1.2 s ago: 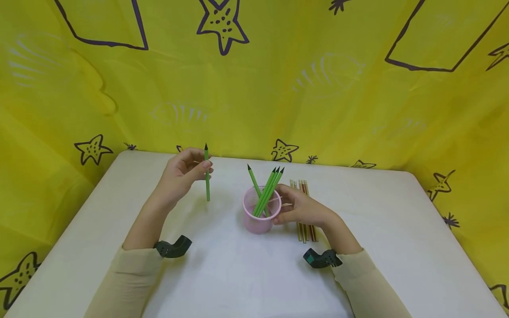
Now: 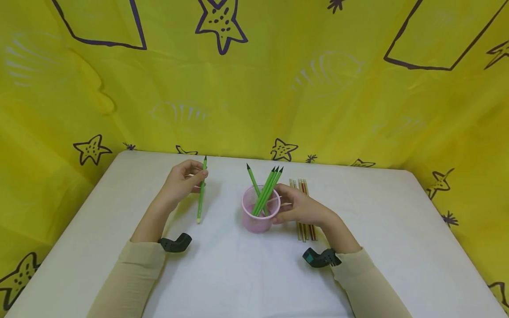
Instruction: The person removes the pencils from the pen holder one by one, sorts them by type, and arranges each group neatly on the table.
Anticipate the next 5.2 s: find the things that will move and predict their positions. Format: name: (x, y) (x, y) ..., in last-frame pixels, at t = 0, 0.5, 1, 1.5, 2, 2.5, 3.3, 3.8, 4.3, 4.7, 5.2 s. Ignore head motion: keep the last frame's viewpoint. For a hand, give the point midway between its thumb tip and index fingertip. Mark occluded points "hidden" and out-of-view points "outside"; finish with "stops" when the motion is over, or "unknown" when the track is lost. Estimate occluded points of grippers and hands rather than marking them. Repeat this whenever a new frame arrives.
green pencil: (202, 190) (199, 193) (196, 199) (200, 202) stops
green pencil: (256, 187) (256, 187) (256, 187) (256, 187) (256, 187) (256, 187) (252, 190) (248, 193) (247, 192) (240, 184) (233, 178)
left hand: (211, 172) (208, 175) (207, 182) (208, 185) (211, 179) (232, 176) (252, 179) (251, 184) (249, 185) (242, 175) (231, 166)

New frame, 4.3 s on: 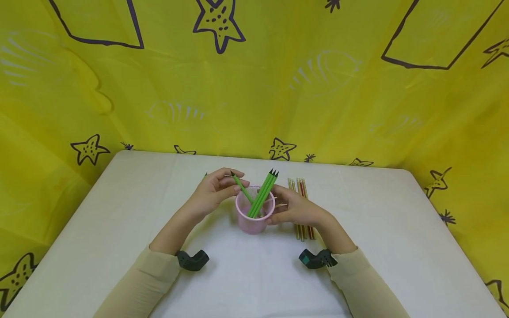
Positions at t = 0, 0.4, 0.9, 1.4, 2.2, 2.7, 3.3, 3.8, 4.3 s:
green pencil: (245, 192) (238, 183) (231, 178) (223, 173) (202, 167) (198, 170) (196, 181) (192, 180) (187, 185)
left hand: (247, 184) (241, 174) (229, 166) (220, 161) (202, 150) (202, 153) (205, 159) (202, 160) (197, 164)

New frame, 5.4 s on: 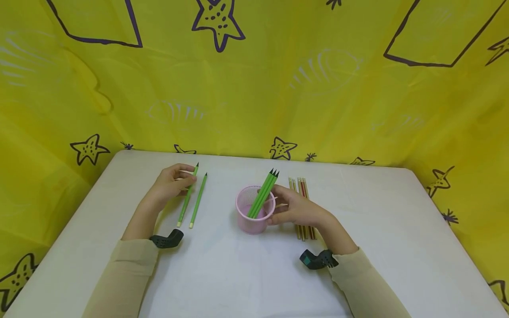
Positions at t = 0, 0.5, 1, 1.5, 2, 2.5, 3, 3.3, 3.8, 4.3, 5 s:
green pencil: (260, 193) (260, 193) (260, 193) (260, 193) (260, 193) (260, 193) (260, 193) (260, 193) (261, 193) (248, 188) (241, 189)
left hand: (200, 175) (200, 177) (200, 175) (211, 168) (226, 171) (255, 173) (266, 173) (273, 180) (275, 187) (261, 180) (251, 185)

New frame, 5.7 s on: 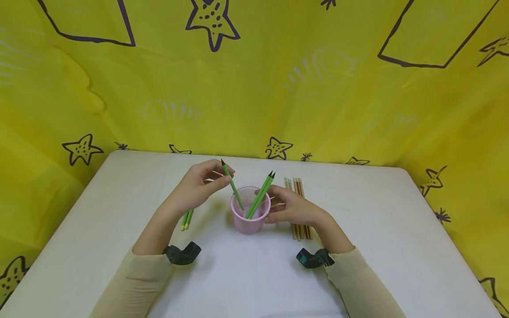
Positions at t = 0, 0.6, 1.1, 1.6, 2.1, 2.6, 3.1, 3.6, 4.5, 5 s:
green pencil: (233, 185) (217, 174) (200, 165) (194, 164) (189, 168) (186, 171) (182, 176) (177, 184) (175, 196) (182, 201)
left hand: (235, 180) (218, 166) (205, 153) (199, 150) (196, 151) (195, 152) (194, 160) (191, 165) (190, 177) (195, 184)

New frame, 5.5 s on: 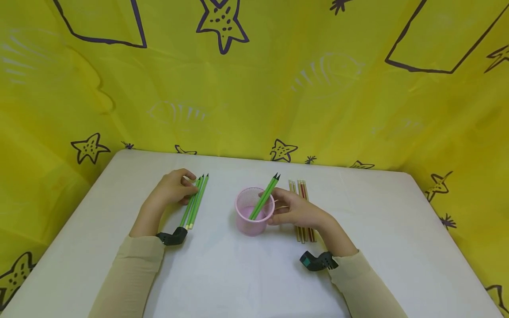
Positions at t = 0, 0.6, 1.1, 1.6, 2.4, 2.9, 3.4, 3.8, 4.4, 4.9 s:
green pencil: (263, 196) (263, 196) (263, 196) (263, 196) (251, 191) (250, 197) (249, 197) (248, 194) (245, 189) (240, 183)
left hand: (201, 185) (213, 171) (256, 188) (277, 211) (263, 196) (257, 194) (257, 193) (255, 188) (252, 182) (246, 176)

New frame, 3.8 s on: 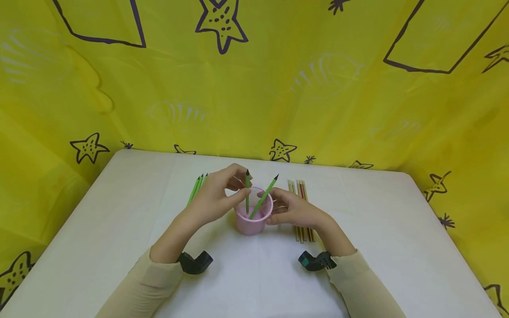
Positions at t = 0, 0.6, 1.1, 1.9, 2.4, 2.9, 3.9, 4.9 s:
green pencil: (247, 193) (244, 189) (239, 182) (233, 179) (231, 177) (224, 172) (224, 176) (226, 182)
left hand: (254, 188) (251, 181) (245, 176) (237, 168) (235, 166) (227, 161) (231, 163) (234, 167)

